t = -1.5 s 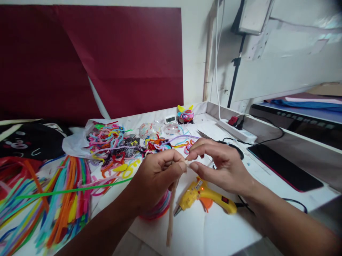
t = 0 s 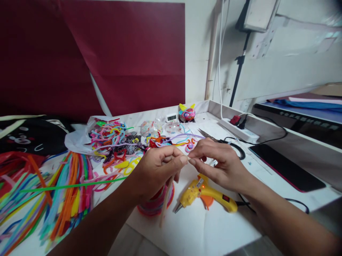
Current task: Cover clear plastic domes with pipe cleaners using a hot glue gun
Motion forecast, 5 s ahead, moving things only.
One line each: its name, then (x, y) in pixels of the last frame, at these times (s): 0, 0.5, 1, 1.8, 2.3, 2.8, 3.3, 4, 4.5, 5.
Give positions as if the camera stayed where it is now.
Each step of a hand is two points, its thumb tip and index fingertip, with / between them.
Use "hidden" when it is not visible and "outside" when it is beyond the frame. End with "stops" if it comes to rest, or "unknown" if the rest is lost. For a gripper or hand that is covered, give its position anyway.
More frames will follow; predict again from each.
pale peach pipe cleaner: (188, 159) (187, 165) (186, 161) (184, 159) (183, 152) (183, 149) (183, 145) (191, 138) (195, 124) (227, 128)
left hand: (186, 158)/(182, 170) (187, 169)/(182, 178) (185, 163)/(180, 176) (182, 162)/(178, 173) (172, 155)/(171, 162) (163, 151)/(166, 156) (162, 152)/(168, 154) (156, 148)/(162, 147) (156, 142)/(156, 124) (164, 213)/(156, 175)
right hand: (192, 162)/(190, 163) (190, 166)/(190, 168) (191, 162)/(188, 161) (191, 157)/(191, 160) (194, 149)/(192, 150) (195, 149)/(193, 151) (197, 145)/(196, 151) (202, 135)/(204, 141) (211, 126)/(213, 130) (235, 132)/(240, 135)

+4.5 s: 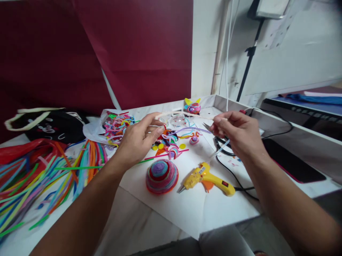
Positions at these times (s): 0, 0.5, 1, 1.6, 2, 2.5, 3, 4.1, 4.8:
pale peach pipe cleaner: (199, 117) (229, 120) (243, 133) (254, 182) (223, 202) (228, 186) (188, 152) (194, 151) (194, 151)
dome covered in striped pipe cleaners: (162, 176) (163, 178) (164, 177) (160, 157) (183, 155) (179, 145) (162, 144) stops
yellow hot glue gun: (205, 177) (205, 177) (205, 177) (205, 177) (205, 177) (205, 177) (205, 177) (206, 174) (214, 138)
left hand: (163, 131)/(163, 116) (169, 191)/(162, 161) (165, 190)/(161, 160) (157, 172)/(154, 142) (183, 175)/(173, 137) (179, 158)/(170, 133) (155, 144)/(159, 132) stops
right hand: (214, 118)/(215, 121) (235, 123)/(240, 126) (240, 135)/(243, 137) (245, 139)/(248, 144) (205, 159)/(209, 171) (207, 142)/(204, 151) (187, 156)/(184, 152) (216, 187)/(215, 184) (222, 152)/(225, 150)

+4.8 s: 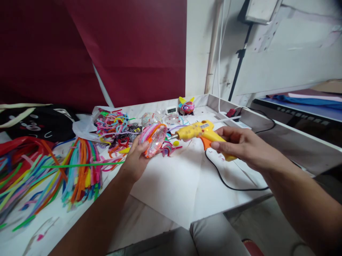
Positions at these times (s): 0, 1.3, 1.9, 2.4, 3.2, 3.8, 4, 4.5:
yellow hot glue gun: (203, 132) (200, 133) (198, 141) (193, 149) stops
left hand: (149, 141)/(153, 130) (152, 142)/(148, 134) (158, 146)/(147, 134) (159, 145)/(147, 134) stops
right hand: (210, 146)/(214, 145) (194, 144)/(194, 142) (195, 152)/(195, 145) (191, 160)/(191, 151) stops

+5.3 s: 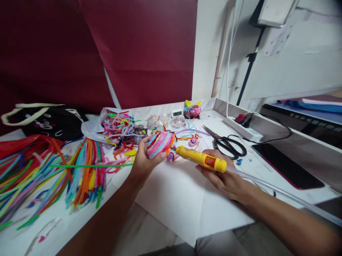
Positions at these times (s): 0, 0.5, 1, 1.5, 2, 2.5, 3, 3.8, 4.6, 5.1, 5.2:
yellow hot glue gun: (202, 159) (203, 157) (202, 159) (204, 155) (203, 159) (203, 159) (205, 155) (208, 150) (206, 155) stops
right hand: (201, 167)/(198, 159) (202, 166)/(199, 157) (202, 166)/(199, 158) (203, 163)/(200, 155) (203, 166)/(198, 160) (204, 166)/(200, 159) (204, 164)/(200, 156) (203, 159)/(202, 155) (204, 165)/(201, 156) stops

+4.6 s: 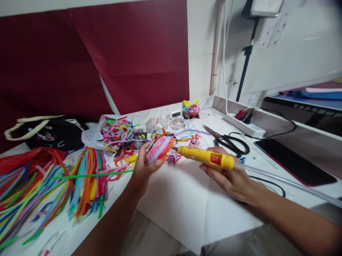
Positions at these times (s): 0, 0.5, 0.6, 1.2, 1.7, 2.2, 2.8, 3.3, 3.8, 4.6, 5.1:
dome covered in striped pipe cleaners: (161, 149) (161, 150) (160, 149) (160, 150) (161, 150) (160, 150) (160, 150) (160, 151) (150, 144) (153, 147) (154, 147)
yellow hot glue gun: (206, 157) (207, 153) (207, 155) (203, 165) (203, 164) (206, 159) (208, 152) (209, 147) (205, 157) (201, 188) (201, 188)
left hand: (163, 159)/(154, 143) (163, 160)/(154, 143) (163, 159)/(154, 143) (164, 158)/(153, 143) (164, 158)/(153, 144) (164, 159)/(153, 143) (163, 159)/(154, 143) (162, 161)/(154, 143) (150, 153)/(144, 140) (153, 154)/(146, 141) (155, 154)/(149, 142)
right hand: (204, 167)/(201, 159) (203, 164)/(202, 162) (204, 166)/(202, 161) (204, 172)/(199, 166) (205, 171)/(199, 164) (204, 168)/(201, 159) (203, 164)/(201, 163) (203, 159)/(202, 161) (201, 174)/(209, 172) (189, 162)/(187, 165) (184, 161)/(184, 161)

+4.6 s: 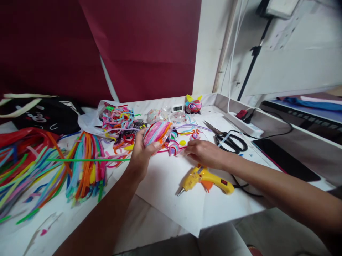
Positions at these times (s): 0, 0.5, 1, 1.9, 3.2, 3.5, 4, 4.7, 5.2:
pale peach pipe cleaner: (188, 150) (183, 146) (190, 138) (186, 148) (186, 148) (185, 149) stops
dome covered in striped pipe cleaners: (158, 135) (159, 136) (159, 137) (166, 142) (169, 143) stops
left hand: (159, 142)/(151, 129) (161, 142)/(153, 130) (161, 142)/(152, 131) (172, 150)/(158, 133) (176, 153)/(162, 134) (177, 154)/(163, 134) stops
right hand: (190, 154)/(188, 156) (184, 152)/(184, 153) (192, 141)/(192, 142) (189, 148)/(188, 150) (187, 151)/(188, 153) (187, 151)/(187, 153) (186, 151)/(188, 153) (186, 151)/(188, 154) (183, 152)/(188, 157)

